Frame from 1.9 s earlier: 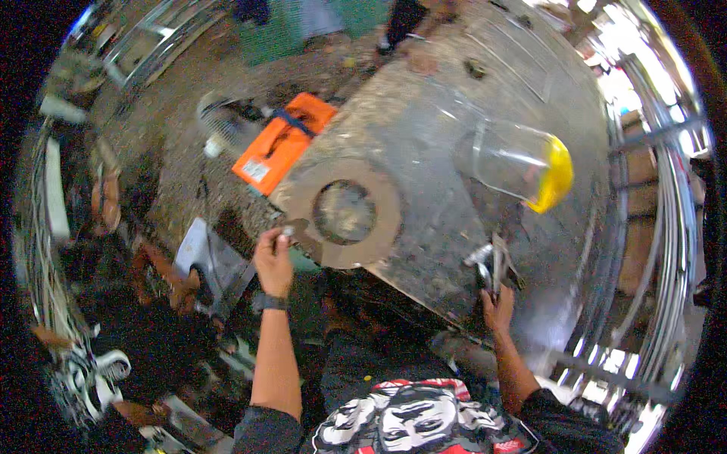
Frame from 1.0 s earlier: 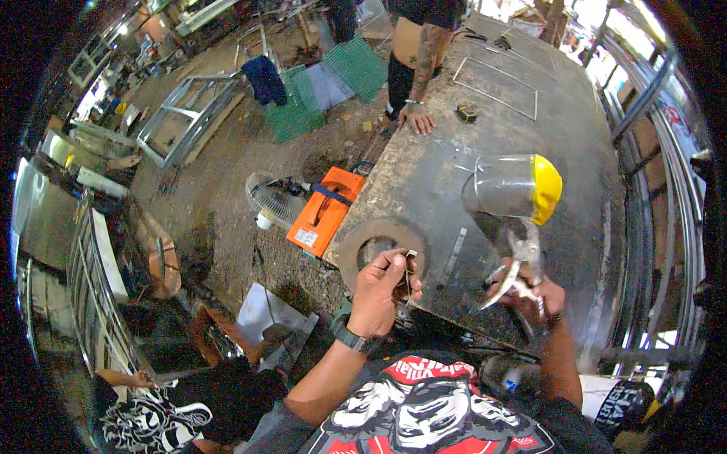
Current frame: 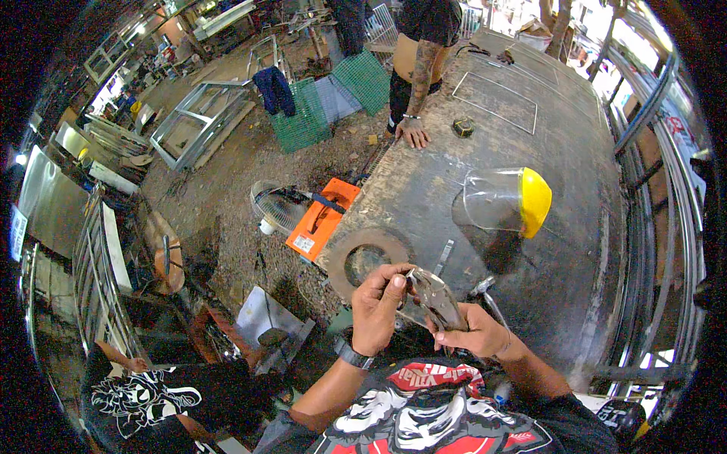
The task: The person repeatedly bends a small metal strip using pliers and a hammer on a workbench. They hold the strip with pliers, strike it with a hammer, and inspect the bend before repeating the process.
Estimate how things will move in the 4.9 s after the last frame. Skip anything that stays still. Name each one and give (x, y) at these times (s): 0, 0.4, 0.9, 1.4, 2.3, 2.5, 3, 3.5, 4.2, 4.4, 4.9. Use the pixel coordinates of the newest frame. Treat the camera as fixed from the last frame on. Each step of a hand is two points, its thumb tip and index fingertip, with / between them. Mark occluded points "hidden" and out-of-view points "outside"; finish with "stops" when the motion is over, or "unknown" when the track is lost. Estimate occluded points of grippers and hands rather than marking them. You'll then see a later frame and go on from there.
small bent metal strip: (408, 277) (425, 284) (441, 245) (440, 246) (426, 279) (430, 279) (429, 281) (422, 283) (413, 282) (414, 279) (413, 286)
locking pliers: (437, 302) (446, 309) (439, 280) (421, 278) (397, 300) (400, 300) (399, 303) (395, 299) stops
steel ball-peen hammer: (491, 302) (491, 302) (491, 302) (491, 302) (513, 261) (490, 260) (546, 194) (487, 246) (480, 249) (482, 241) (459, 274)
left hand: (402, 276)/(412, 270) (419, 283)/(427, 276) (453, 316)/(426, 286) (431, 309)/(430, 289) (415, 304)/(410, 303) (418, 307)/(412, 302) (415, 312)/(408, 297) (413, 309)/(408, 309) (406, 307)/(402, 304) stops
right hand: (435, 339)/(426, 328) (442, 341)/(444, 332) (429, 297)/(459, 260) (418, 324)/(443, 262) (508, 278)/(510, 254) (497, 286)/(493, 244) (523, 242)/(526, 204) (490, 273)/(487, 231) (481, 282)/(478, 237) (487, 271)/(485, 226) (465, 298)/(458, 254)

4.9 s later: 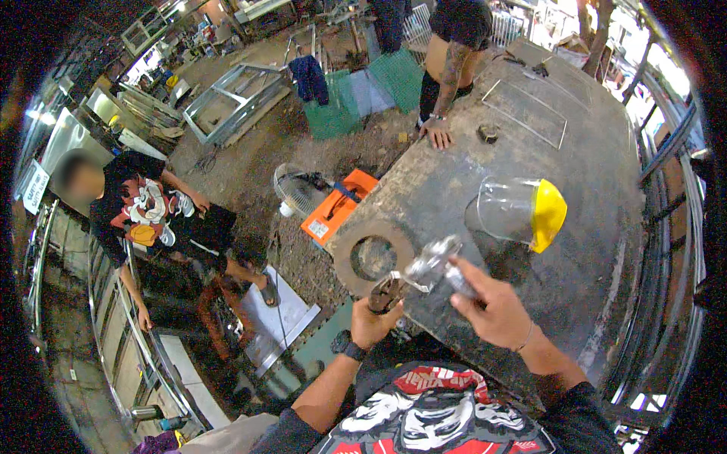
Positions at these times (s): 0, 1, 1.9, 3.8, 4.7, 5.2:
small bent metal strip: (411, 281) (425, 267) (454, 294) (353, 251) (340, 251) (339, 253)
locking pliers: (386, 294) (408, 297) (443, 314) hidden hidden (487, 277)
steel ball-peen hammer: (452, 274) (500, 308) (503, 299) stops
thick rusty metal ring: (375, 257) (375, 257) (375, 257) (375, 257) (365, 261) (412, 257)
left hand: (403, 297)/(398, 298) (430, 302)/(424, 306) (440, 331)/(436, 318) (343, 262)/(338, 255) (331, 257)/(326, 252) (328, 257)/(325, 252)
right hand: (455, 298)/(454, 253) (499, 320)/(507, 303) (456, 346)/(464, 344) (367, 242)/(367, 236) (359, 254)/(354, 234) (418, 234)/(415, 214)

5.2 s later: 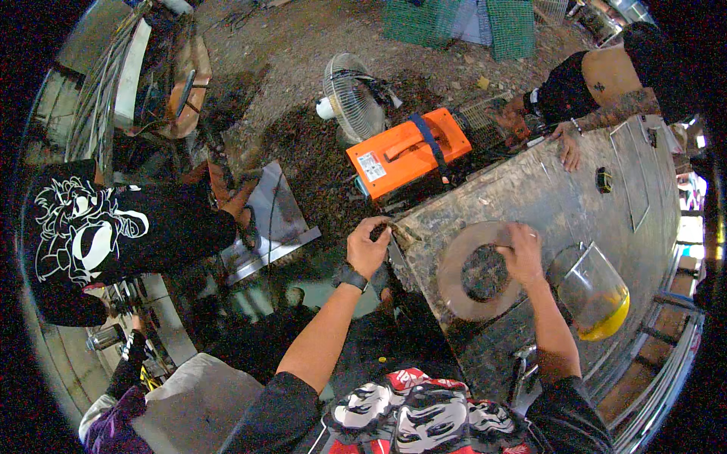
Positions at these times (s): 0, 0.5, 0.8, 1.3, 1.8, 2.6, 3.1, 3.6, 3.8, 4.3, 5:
thick rusty metal ring: (482, 271) (518, 252) stops
right hand: (499, 249)/(508, 224) (433, 259)/(440, 242) (427, 246)/(426, 238) (428, 249)/(424, 240) (425, 252)/(425, 237) (415, 257)/(425, 243) (417, 257)/(428, 246) (418, 254)/(429, 245) (417, 253)/(429, 244) (420, 249)/(431, 240) (417, 254)/(428, 244)

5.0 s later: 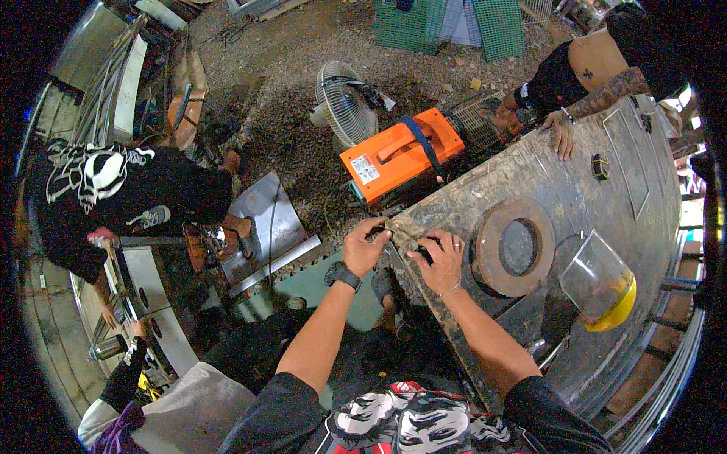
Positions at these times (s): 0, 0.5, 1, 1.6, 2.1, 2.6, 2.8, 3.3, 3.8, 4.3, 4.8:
small bent metal strip: (403, 237) (401, 237) (402, 237) (415, 235) (499, 294) (523, 308) (520, 317) (537, 331) (547, 326) (555, 343) (559, 353)
locking pliers: (554, 354) (554, 354) (554, 354) (554, 354) (554, 354) (554, 351) (555, 351) (555, 348) (592, 376) (560, 383) (551, 385)
left hand: (388, 234)/(383, 219) (387, 234)/(383, 219) (386, 234)/(382, 220) (396, 237)/(392, 220) (494, 282)/(501, 270) (521, 320)/(519, 308) (517, 327)/(515, 314) (529, 343)/(531, 328) (543, 336)/(541, 325) (545, 361)/(544, 340) (547, 369)/(549, 351)
right hand: (411, 254)/(421, 243) (411, 254)/(421, 242) (409, 255)/(420, 243) (436, 252)/(436, 255) (511, 297)/(498, 297) (545, 343)/(548, 340) (533, 350)/(542, 346) (535, 354)/(558, 351) (583, 388)/(583, 349) (530, 389)/(546, 357) (528, 386)/(550, 348)

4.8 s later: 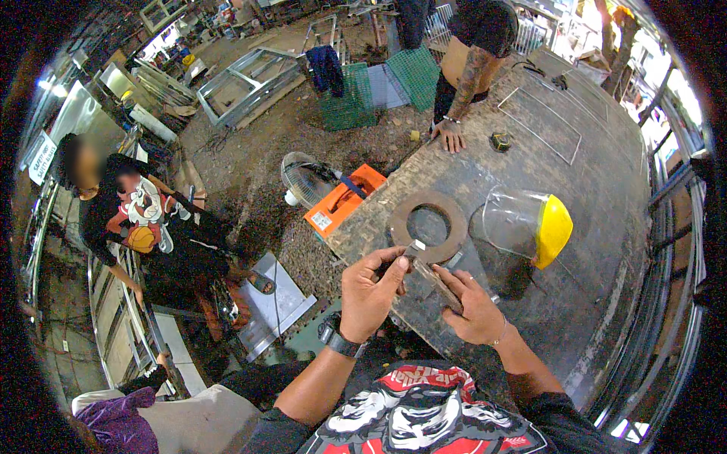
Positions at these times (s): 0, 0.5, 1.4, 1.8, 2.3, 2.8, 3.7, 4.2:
small bent metal strip: (413, 249) (416, 255) (417, 260) (403, 256) (402, 243) (416, 260) (428, 284) (429, 290)
locking pliers: (440, 287) (439, 284) (437, 287) (432, 274) (400, 283) (398, 299) (406, 303) (405, 305)
steel ball-peen hammer: (495, 300) (495, 300) (495, 300) (495, 300) (495, 300) (493, 322) (461, 288) (455, 293)
left hand: (403, 261)/(406, 251) (405, 267)/(409, 255) (405, 271)/(409, 258) (398, 278)/(384, 258) (394, 276)/(416, 281) (415, 315)/(405, 298) (404, 318)/(393, 298) (396, 324)/(394, 298)
right hand: (446, 312)/(438, 265) (446, 310)/(434, 263) (444, 309)/(433, 263) (440, 296)/(448, 250) (439, 318)/(444, 290) (489, 335)/(503, 322) (441, 302)/(453, 291) (439, 310)/(444, 292)

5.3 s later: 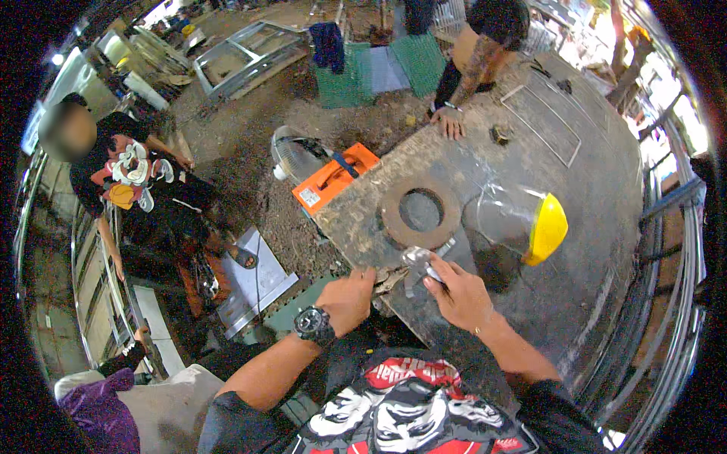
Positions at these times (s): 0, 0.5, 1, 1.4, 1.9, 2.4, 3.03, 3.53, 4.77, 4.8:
small bent metal strip: (409, 284) (408, 282) (406, 287) (410, 286) (406, 287) (411, 288) (436, 281) (433, 269) (328, 225) (328, 225)
locking pliers: (387, 280) (386, 286) (385, 287) (388, 285) (387, 291) (388, 291) (404, 288) (412, 283) hidden hidden
steel ball-peen hammer: (429, 270) (468, 242) (458, 245) (434, 268) (455, 260) (447, 264) (483, 296) (489, 300) stops
left hand: (364, 295)/(368, 277) (365, 297)/(367, 280) (363, 307)/(366, 285) (363, 302)/(370, 279) (363, 305)/(371, 281) (366, 303)/(374, 280) (401, 302)/(402, 273) (407, 298)/(406, 269) (326, 234)/(317, 222) (327, 234)/(318, 221)
right hand: (430, 279)/(432, 248) (456, 266)/(464, 228) (451, 262)/(459, 230) (435, 284)/(439, 249) (448, 278)/(455, 241) (443, 281)/(451, 250) (480, 299)/(485, 289) (436, 280)/(434, 285) (341, 225)/(341, 221) (339, 226)/(340, 222)

